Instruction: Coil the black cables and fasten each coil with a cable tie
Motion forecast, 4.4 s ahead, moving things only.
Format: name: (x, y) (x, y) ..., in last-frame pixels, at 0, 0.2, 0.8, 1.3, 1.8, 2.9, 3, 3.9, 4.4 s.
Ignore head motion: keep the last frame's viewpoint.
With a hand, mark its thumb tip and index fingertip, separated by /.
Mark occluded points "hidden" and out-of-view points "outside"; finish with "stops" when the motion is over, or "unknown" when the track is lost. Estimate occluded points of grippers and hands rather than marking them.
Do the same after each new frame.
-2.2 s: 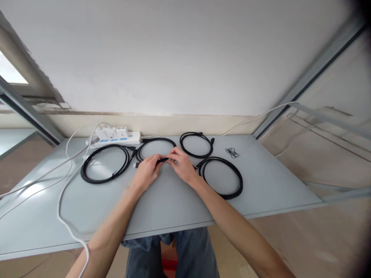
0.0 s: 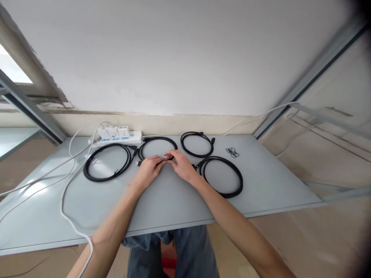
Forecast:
left hand: (165, 162)/(167, 164) (163, 160)/(164, 167) (163, 162)/(162, 164) (161, 162)/(166, 154) (161, 158)/(156, 142) (158, 167)/(160, 169) (162, 166)/(162, 166) stops
right hand: (169, 161)/(164, 157) (167, 164)/(163, 160) (163, 166)/(162, 160) (161, 164)/(157, 160) (161, 165)/(157, 158) (165, 166)/(158, 170) (166, 165)/(157, 164) (165, 163)/(166, 159) (169, 158)/(157, 158)

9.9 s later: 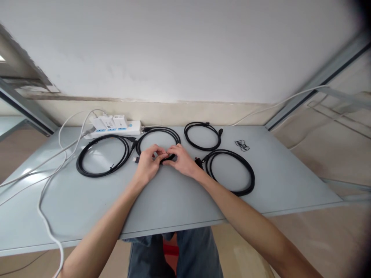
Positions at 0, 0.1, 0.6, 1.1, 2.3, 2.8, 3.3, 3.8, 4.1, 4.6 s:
left hand: (165, 154)/(165, 156) (166, 154)/(165, 157) (166, 161)/(165, 157) (166, 164)/(160, 161) (168, 160)/(166, 158) (166, 157)/(164, 163) (168, 157)/(163, 159) (168, 156)/(165, 159) (170, 155)/(167, 157) (158, 159)/(163, 159)
right hand: (162, 162)/(164, 161) (162, 162)/(165, 161) (165, 155)/(165, 157) (165, 155)/(165, 156) (167, 152)/(165, 157) (167, 154)/(165, 156) (170, 153)/(169, 147) (162, 160)/(161, 160) (159, 160)/(162, 161) (161, 159)/(163, 158)

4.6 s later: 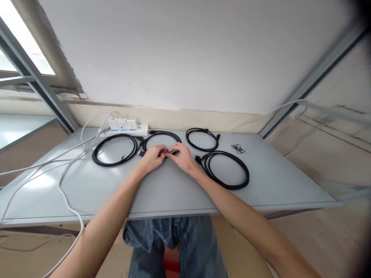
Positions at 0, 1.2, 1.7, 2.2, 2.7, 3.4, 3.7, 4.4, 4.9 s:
left hand: (163, 154)/(168, 155) (172, 157)/(168, 161) (170, 157)/(165, 162) (169, 155)/(170, 158) (168, 154)/(169, 154) (166, 154)/(169, 151) (167, 154)/(168, 152) (167, 155)/(169, 145) (163, 156)/(167, 147)
right hand: (166, 154)/(168, 154) (169, 154)/(160, 147) (169, 155)/(160, 146) (173, 153)/(164, 142) (171, 153)/(167, 143) (167, 156)/(166, 144) (168, 154)/(169, 143) (166, 157)/(171, 147) (165, 157)/(167, 148)

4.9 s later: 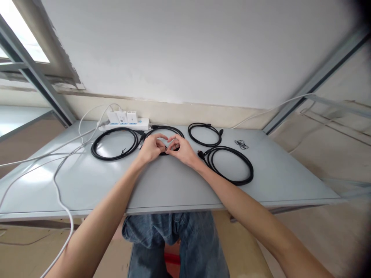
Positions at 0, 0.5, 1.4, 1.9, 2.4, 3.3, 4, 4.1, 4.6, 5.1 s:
left hand: (165, 150)/(169, 141) (165, 149)/(169, 132) (168, 154)/(164, 153) (169, 153)/(166, 153) (175, 154)/(172, 155) (173, 154)/(172, 154) (172, 153)/(172, 150) stops
right hand: (166, 152)/(168, 142) (165, 152)/(168, 141) (167, 148)/(169, 151) (171, 148)/(172, 150) (173, 145)/(175, 154) (174, 151)/(170, 148) (176, 148)/(168, 147) (176, 148)/(167, 146) (176, 151)/(164, 147) (175, 146)/(168, 148)

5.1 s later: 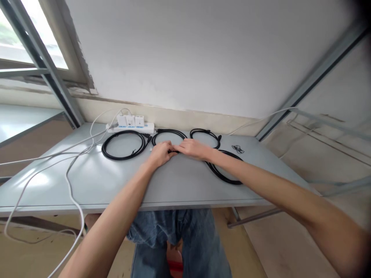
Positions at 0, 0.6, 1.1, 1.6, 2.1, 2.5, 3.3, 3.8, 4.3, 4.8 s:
right hand: (180, 148)/(173, 150) (178, 149)/(181, 141) (177, 152)/(181, 148) (181, 152)/(174, 153) (178, 153)/(180, 155) (176, 151)/(176, 157) (176, 152)/(177, 149) (181, 145)/(177, 145) (184, 148)/(176, 148) (180, 151)/(177, 152)

